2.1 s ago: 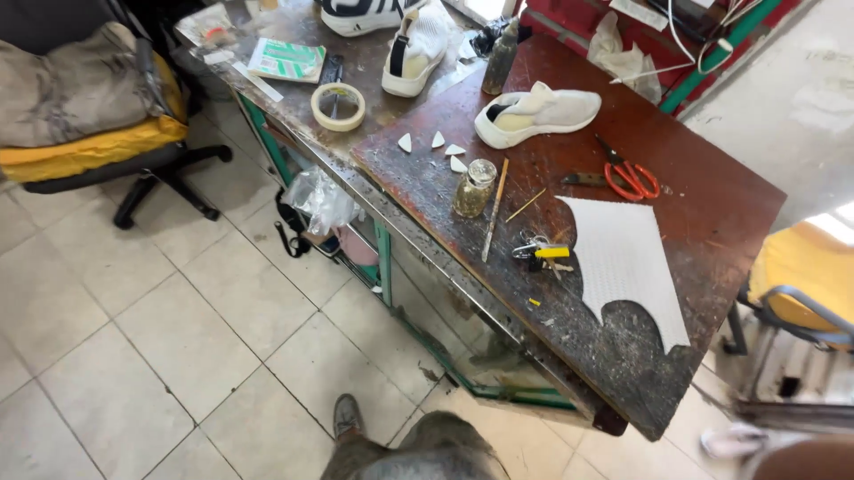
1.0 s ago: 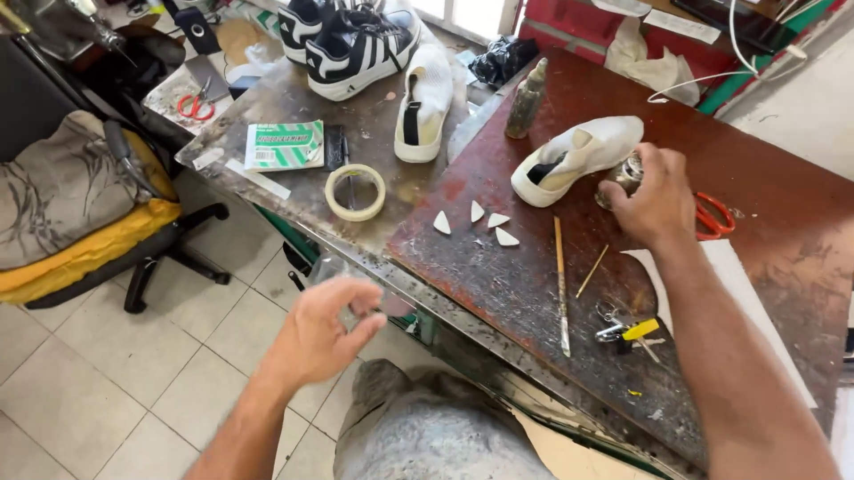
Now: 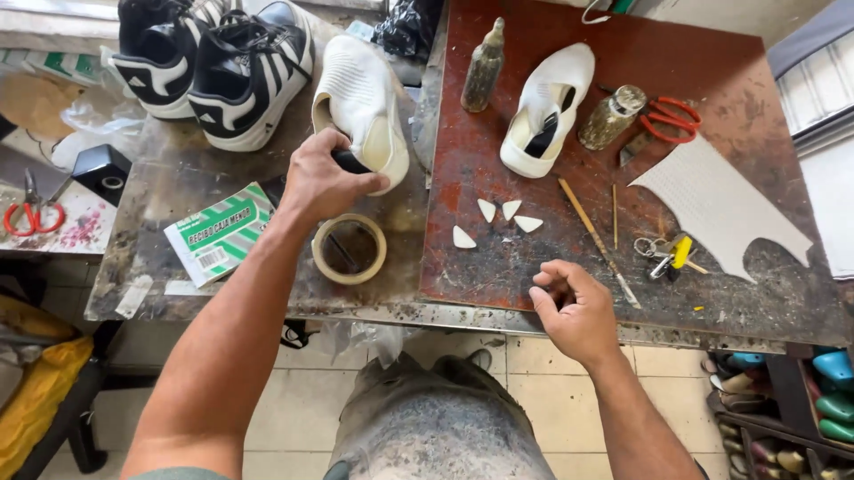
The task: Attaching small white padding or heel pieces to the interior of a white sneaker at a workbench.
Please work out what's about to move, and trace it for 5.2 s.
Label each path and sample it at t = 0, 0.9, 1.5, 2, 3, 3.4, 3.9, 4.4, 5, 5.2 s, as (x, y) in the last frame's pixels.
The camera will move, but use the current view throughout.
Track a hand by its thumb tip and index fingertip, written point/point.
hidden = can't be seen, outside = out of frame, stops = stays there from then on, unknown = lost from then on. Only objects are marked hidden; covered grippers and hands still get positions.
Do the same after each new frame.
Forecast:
white knit sneaker: (360, 112) (369, 203) (370, 210) stops
small white triangular heel piece: (511, 208) (511, 208) (511, 208) (511, 208) (511, 208) (511, 208) (501, 205) (503, 239) (489, 259) (486, 266)
small white triangular heel piece: (528, 223) (528, 223) (528, 223) (534, 228) (544, 236) (541, 234) hidden hidden (542, 235) (542, 235)
left hand: (381, 184)/(350, 155) (342, 305)/(329, 246) (334, 305)/(314, 207) (316, 341)/(286, 274) (459, 289)/(464, 261) (473, 248)/(477, 217) (458, 261)/(454, 231) (497, 267)/(485, 240) (480, 264)/(479, 250) (476, 269)/(474, 254)
right hand: (535, 291)/(541, 271) (550, 264)/(560, 236) (534, 235)/(540, 195) (539, 236)/(546, 208) (539, 243)/(548, 231) (528, 235)/(546, 203) (509, 214)/(512, 184) (516, 244)/(519, 242) (496, 280)/(522, 242) (489, 280)/(503, 246)

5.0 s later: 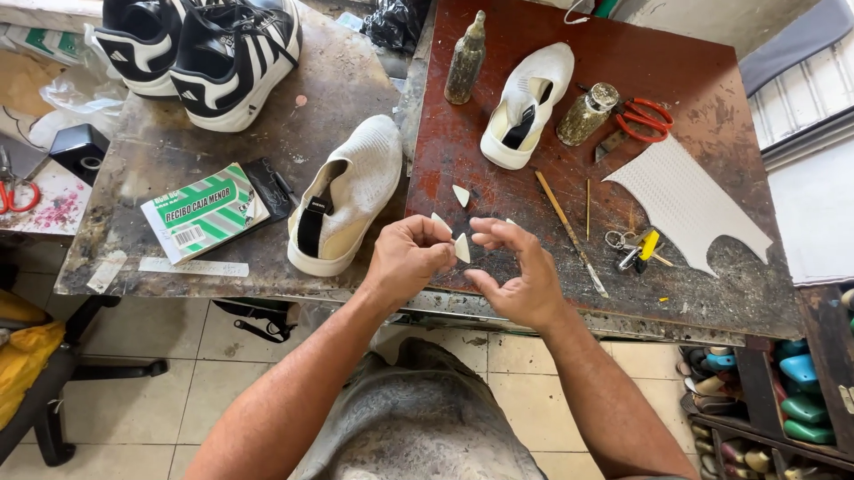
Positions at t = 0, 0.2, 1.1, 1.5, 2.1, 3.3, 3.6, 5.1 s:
white knit sneaker: (347, 195) (347, 195) (361, 176) (360, 184) (358, 194) (341, 177) (349, 229) (381, 259)
small white triangular heel piece: (462, 248) (457, 253) (456, 259) (461, 249) (468, 248) (449, 209) (470, 184) (438, 183)
left hand: (453, 253)/(453, 239) (449, 257)/(448, 243) (341, 203)/(345, 180) (334, 208)/(351, 192) (350, 210)/(348, 187) (369, 222)/(353, 204) (422, 302)/(411, 261) (388, 267)/(400, 201)
right hand: (467, 266)/(490, 228) (460, 266)/(472, 231) (453, 266)/(460, 256) (466, 260)/(467, 250) (484, 247)/(481, 245) (452, 222)/(487, 202) (470, 196)/(500, 184) (433, 206)/(496, 158)

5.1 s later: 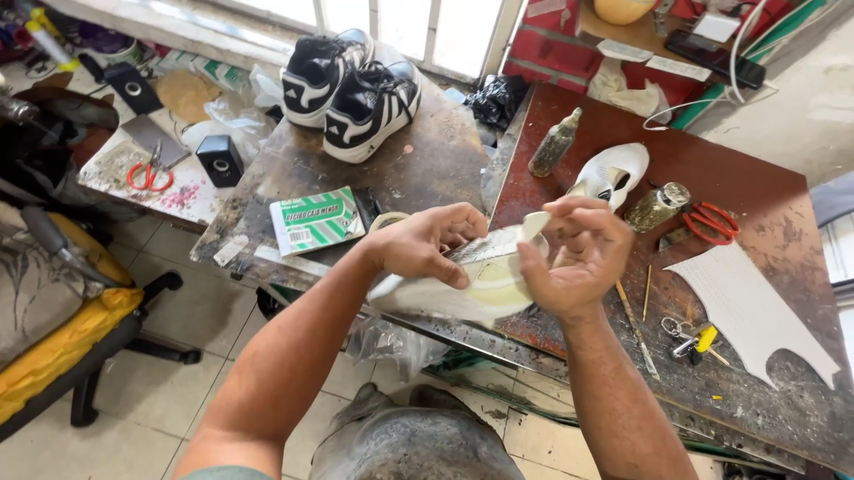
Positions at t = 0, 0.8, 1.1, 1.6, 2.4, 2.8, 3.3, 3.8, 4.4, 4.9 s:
white knit sneaker: (460, 283) (473, 334) (469, 336) (467, 339) (468, 340) (469, 349) (465, 358) (458, 363) stops
small white triangular heel piece: (535, 224) (486, 291) (482, 292) (478, 288) (470, 288) (470, 285) (470, 295) (471, 312) (471, 318) (471, 322)
left hand: (468, 289)/(487, 238) (474, 331)/(481, 231) (474, 329)/(484, 232) (470, 307)/(476, 240) (466, 305)/(469, 242) (467, 313)/(473, 249) (471, 313)/(477, 255) (488, 351)/(486, 253) (492, 354)/(488, 257) (478, 369)/(475, 272)
right hand: (522, 244)/(585, 215) (480, 310)/(521, 277) (477, 313)/(515, 277) (472, 309)/(502, 272) (494, 285)/(502, 262) (479, 291)/(482, 270) (474, 305)/(486, 285) (476, 324)/(492, 294) (475, 308)/(487, 293) (459, 331)/(468, 283)

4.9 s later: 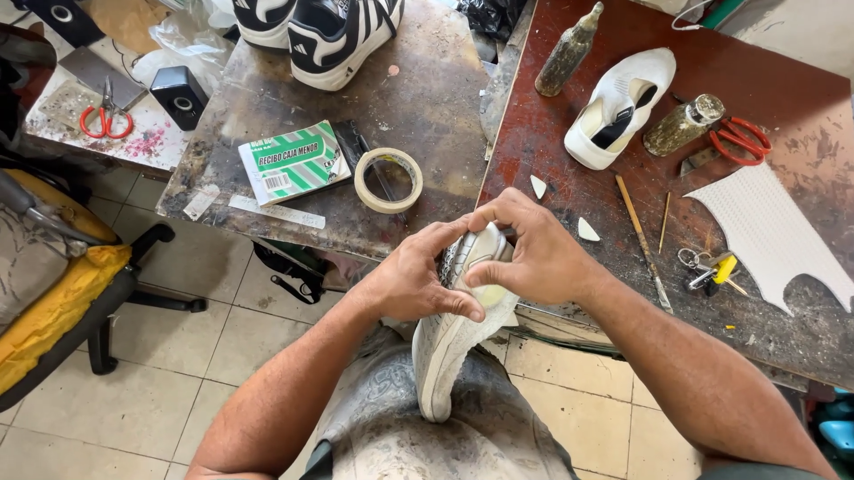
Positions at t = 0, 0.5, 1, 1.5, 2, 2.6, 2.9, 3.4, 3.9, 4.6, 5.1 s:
white knit sneaker: (459, 321) (461, 322) (443, 290) (423, 280) (424, 308) (441, 307) (445, 301) (444, 309) (438, 316) (414, 310) (557, 263)
small white triangular heel piece: (474, 271) (473, 271) (405, 238) hidden hidden hidden hidden hidden hidden hidden hidden
small white triangular heel piece: (587, 231) (587, 231) (587, 231) (587, 231) (587, 231) (598, 220) (614, 216) (600, 227) (573, 239) (520, 257) (581, 245)
left hand: (483, 321)/(476, 214) (471, 288)/(471, 209) (400, 260)/(412, 176) (408, 244)/(415, 180) (394, 259)/(430, 189) (410, 260)/(438, 189) (417, 256)/(444, 187) (415, 261)/(440, 193) (408, 261)/(433, 195) (388, 259)/(398, 186) (517, 278)/(489, 218)
right hand: (462, 281)/(470, 228) (475, 258)/(467, 224) (540, 264)/(532, 224) (422, 386)/(461, 306) (596, 252)/(625, 209) (603, 232)/(621, 205) (622, 226)/(625, 206) (597, 237)/(617, 222) (569, 247)/(575, 232) (527, 275)/(540, 258) (581, 261)/(598, 252)

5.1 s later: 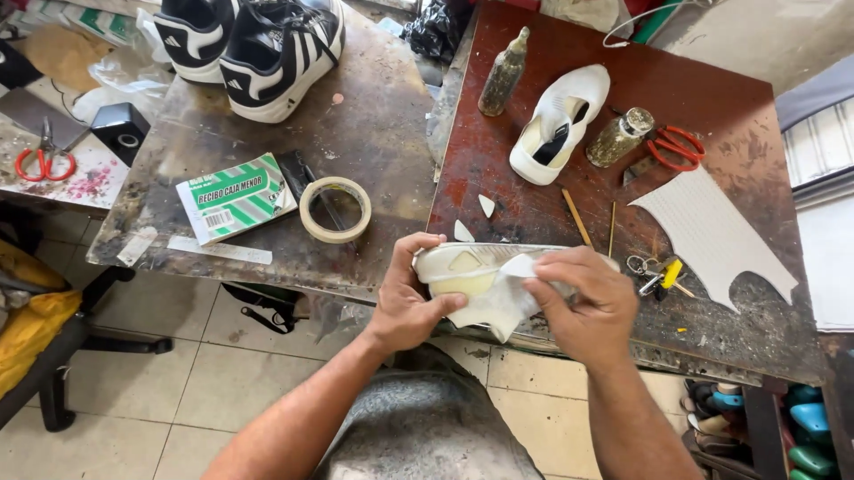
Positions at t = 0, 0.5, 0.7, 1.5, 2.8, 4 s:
small white triangular heel piece: (518, 267) (461, 269) (451, 269) (456, 262) (460, 261) (453, 260)
left hand: (466, 301)/(435, 242) (462, 290)/(439, 245) (459, 282)/(448, 259) (457, 281)/(445, 244) (450, 266)/(447, 258) (445, 267)/(432, 252)
right hand: (523, 281)/(537, 271) (471, 275)/(475, 273) (463, 274)/(467, 272) (470, 263)/(468, 263) (483, 259)/(478, 242) (462, 257)/(465, 243)

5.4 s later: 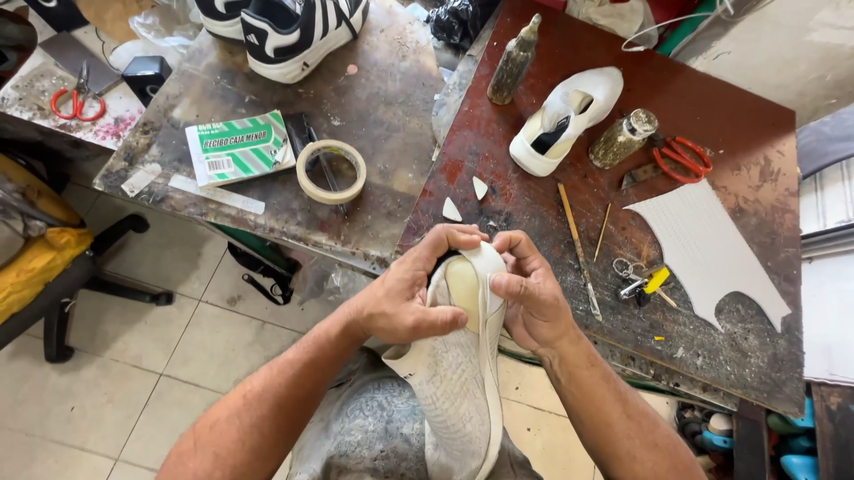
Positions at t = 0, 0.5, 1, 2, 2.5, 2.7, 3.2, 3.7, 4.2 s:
white knit sneaker: (456, 357) (434, 383) (359, 396) (311, 465) (360, 451) (378, 439) (401, 377) (351, 399) (367, 401)
small white triangular heel piece: hidden hidden hidden hidden hidden hidden hidden (410, 405) (421, 377)
small white triangular heel piece: (494, 296) (470, 314) (398, 331) (358, 401) (415, 386) (431, 373) hidden hidden hidden
left hand: (463, 319)/(478, 240) (436, 325)/(452, 259) (363, 336)/(385, 269) (318, 397)/(352, 332) (361, 397)/(400, 331) (387, 376)/(420, 312) (374, 449)/(410, 324) (319, 439)/(375, 382) (375, 426)/(413, 364)
right hand: (493, 278)/(497, 250) (464, 303)/(473, 266) (394, 324)/(407, 264) (355, 393)/(383, 327) (424, 359)/(430, 316) (430, 359)/(439, 294) (440, 384)/(494, 267) (427, 402)/(446, 314) (427, 346)/(441, 296)

